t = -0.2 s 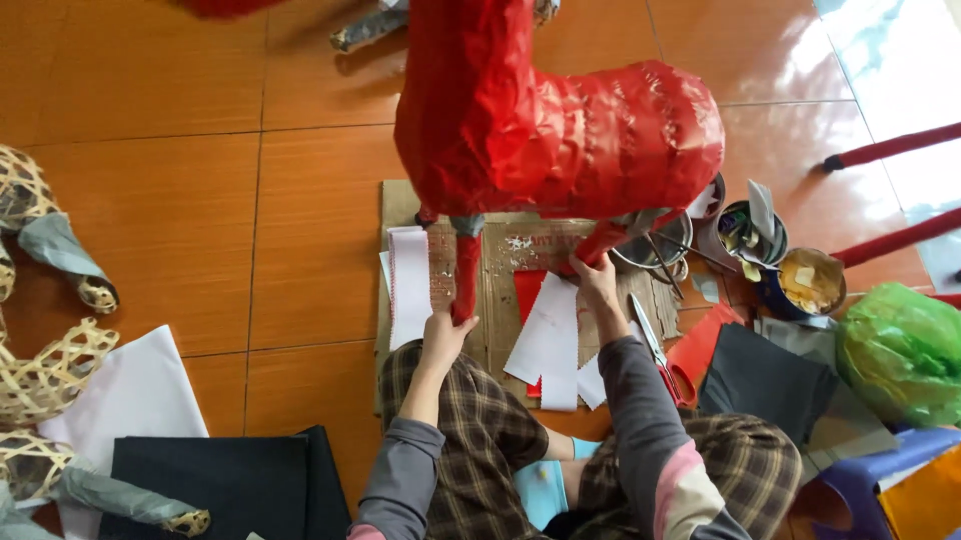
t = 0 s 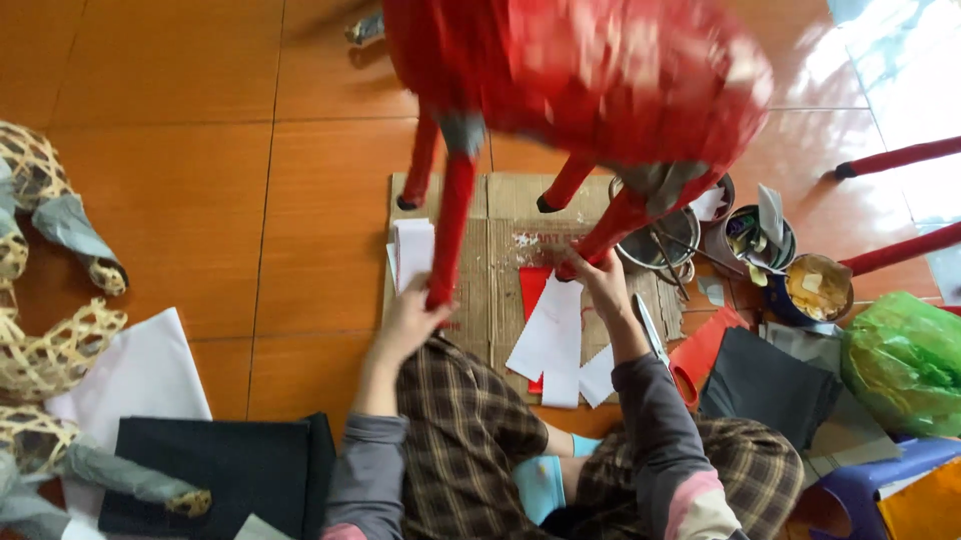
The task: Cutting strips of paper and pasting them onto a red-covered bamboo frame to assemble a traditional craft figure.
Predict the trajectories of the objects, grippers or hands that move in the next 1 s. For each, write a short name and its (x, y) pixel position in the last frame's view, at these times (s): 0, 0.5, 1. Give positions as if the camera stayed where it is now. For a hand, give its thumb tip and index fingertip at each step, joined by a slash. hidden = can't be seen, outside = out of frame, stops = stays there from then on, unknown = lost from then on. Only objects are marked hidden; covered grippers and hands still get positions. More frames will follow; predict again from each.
red paper-covered horse figure: (571, 90) (495, 210) (495, 225)
left hand: (463, 306)/(449, 278) (383, 331)/(383, 324) (388, 301)/(384, 283)
right hand: (567, 252)/(579, 240) (531, 363)/(534, 373) (541, 342)/(553, 318)

